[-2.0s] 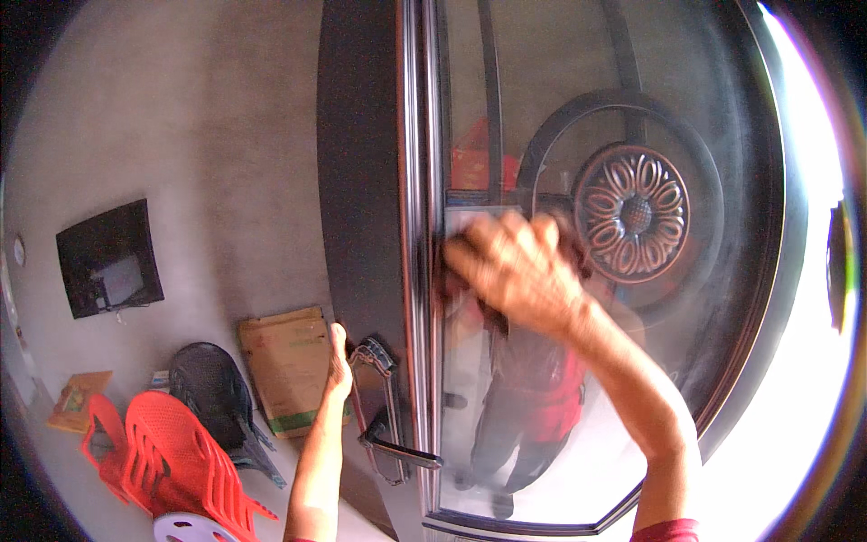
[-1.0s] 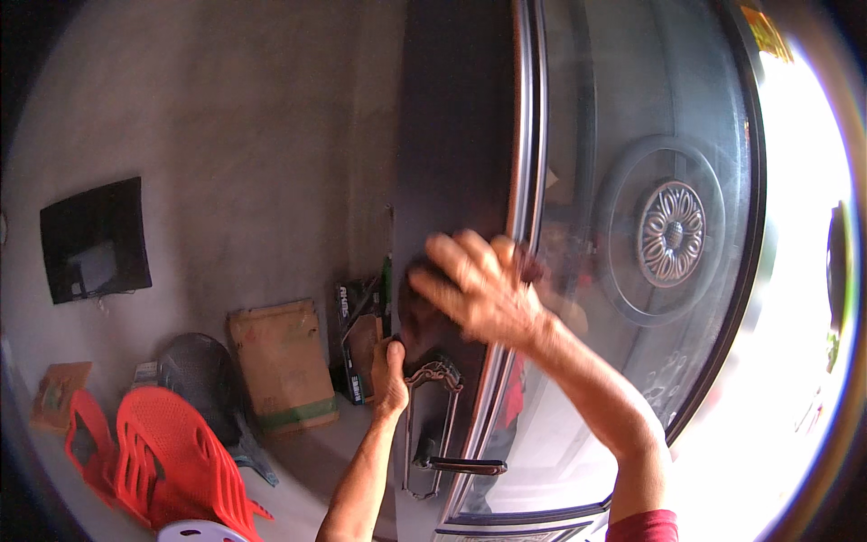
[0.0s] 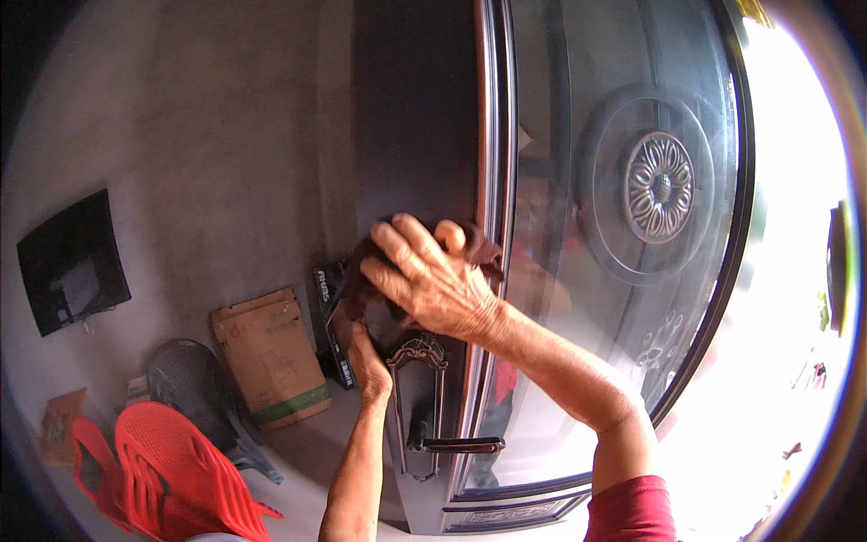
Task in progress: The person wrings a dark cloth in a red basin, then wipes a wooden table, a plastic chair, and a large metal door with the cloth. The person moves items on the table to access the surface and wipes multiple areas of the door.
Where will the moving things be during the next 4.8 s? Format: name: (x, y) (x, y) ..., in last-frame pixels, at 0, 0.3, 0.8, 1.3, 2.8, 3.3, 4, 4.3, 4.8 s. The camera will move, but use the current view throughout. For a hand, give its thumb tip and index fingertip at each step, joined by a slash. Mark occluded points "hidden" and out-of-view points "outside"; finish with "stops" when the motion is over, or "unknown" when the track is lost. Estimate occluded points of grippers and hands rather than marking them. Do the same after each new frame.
dark brown cloth: (400, 271) (466, 149) (497, 361) (552, 326) (352, 332) (324, 332) (383, 299) (378, 321) (384, 340)
large dark metal door with medallion: (603, 278) (607, 286) (607, 300) (614, 279) (601, 293) (541, 306) (561, 284) (558, 295) (517, 328)
left hand: (350, 325)/(359, 313) (355, 327)/(372, 315) (352, 321)/(368, 309) (354, 328)/(337, 313) (327, 338)/(359, 312) (304, 314)/(314, 301) (386, 310)/(379, 283) (385, 327)/(379, 301) (388, 343)/(389, 324)
right hand: (395, 285)/(376, 260) (478, 160)/(478, 118) (516, 362)/(509, 347) (570, 332)/(570, 321) (360, 351)/(334, 329) (384, 371)/(346, 327) (418, 366)/(401, 338) (424, 366)/(407, 341) (430, 361)/(414, 336)

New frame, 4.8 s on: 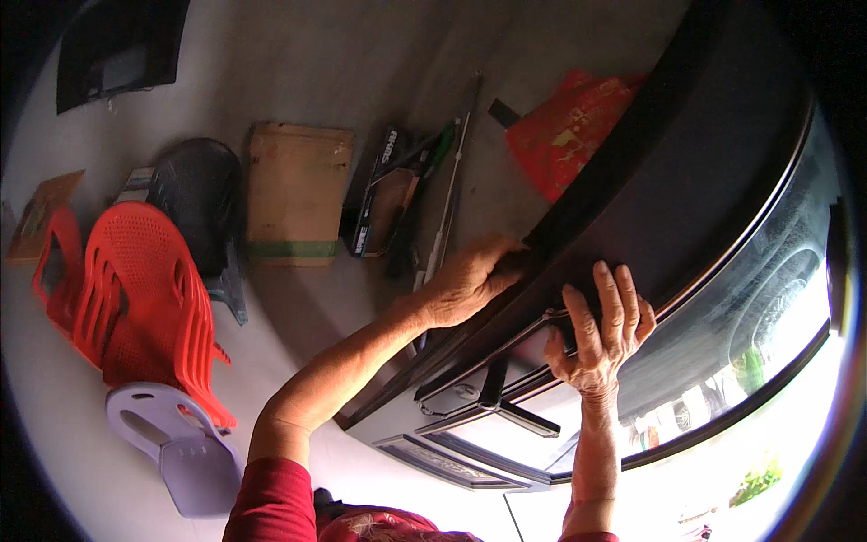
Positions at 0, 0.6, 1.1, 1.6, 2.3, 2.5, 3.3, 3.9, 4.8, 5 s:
dark brown cloth: (512, 266) (470, 331) (416, 362) (423, 354) (401, 389) (423, 379) (410, 396) (549, 278) (557, 368) (605, 399)
large dark metal door with medallion: (684, 352) (678, 361) (648, 376) (637, 373) (621, 386) (621, 383) (635, 388) (688, 374) (695, 363) (707, 365)
left hand: (519, 273)/(526, 251) (474, 339)/(476, 319) (422, 367)/(422, 357) (432, 359)/(427, 341) (403, 391)/(401, 387) (432, 388)/(422, 370) (415, 393)/(418, 397) (561, 296)/(566, 295) (546, 394)/(569, 383) (599, 388)/(620, 357)
right hand: (567, 324)/(572, 291) (554, 325)/(572, 289) (510, 402)/(520, 374) (493, 419)/(501, 374) (494, 418)/(501, 373) (494, 415)/(500, 372) (493, 410)/(502, 370) (485, 414)/(497, 378) (511, 432)/(519, 422) (571, 413)/(621, 393)

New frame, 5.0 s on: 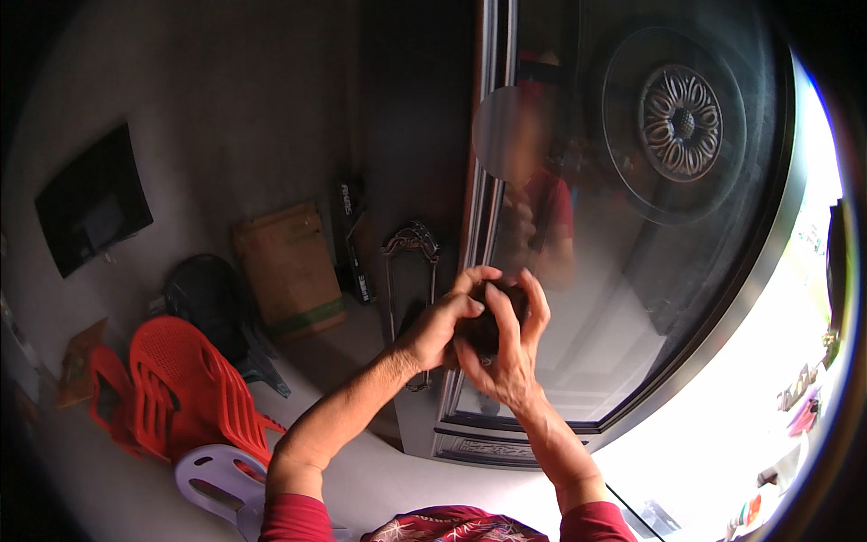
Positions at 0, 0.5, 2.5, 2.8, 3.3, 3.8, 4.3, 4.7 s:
dark brown cloth: (493, 312) (486, 141) hidden (534, 169) (700, 225) (773, 267) (770, 296) (692, 388)
large dark metal door with medallion: (610, 230) (613, 236) (620, 259) (624, 268) (653, 257) (720, 286) (747, 307) (764, 347)
left hand: (473, 303)/(497, 270) (465, 342)/(458, 328) (514, 367)/(497, 358) (493, 378)/(476, 374) (479, 372)/(463, 372) (465, 366)/(449, 370) (449, 357)/(437, 362) (459, 362)/(444, 350)
right hand: (474, 337)/(489, 297) (476, 172)/(468, 140) (662, 212)/(668, 173) (508, 170)/(483, 152) (754, 123)/(779, 99) (755, 280)/(773, 262) (757, 305)/(783, 296) (682, 394)/(705, 398)

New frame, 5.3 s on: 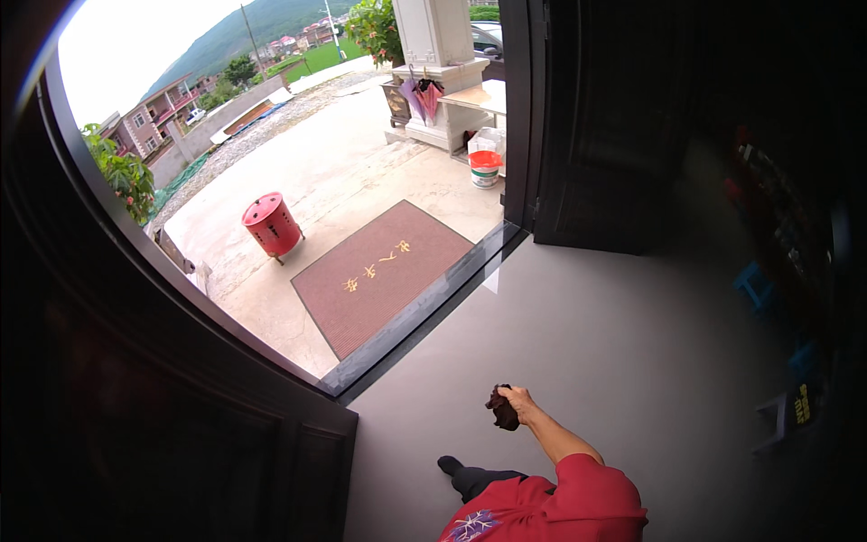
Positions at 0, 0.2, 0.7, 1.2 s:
dark brown cloth: (504, 406) (547, 393) (541, 348) (357, 330)
large dark metal door with medallion: (118, 383) (152, 383) stops
right hand: (496, 392)/(494, 394) (547, 376)/(543, 376) (542, 322)/(529, 330) (362, 305)/(346, 316)

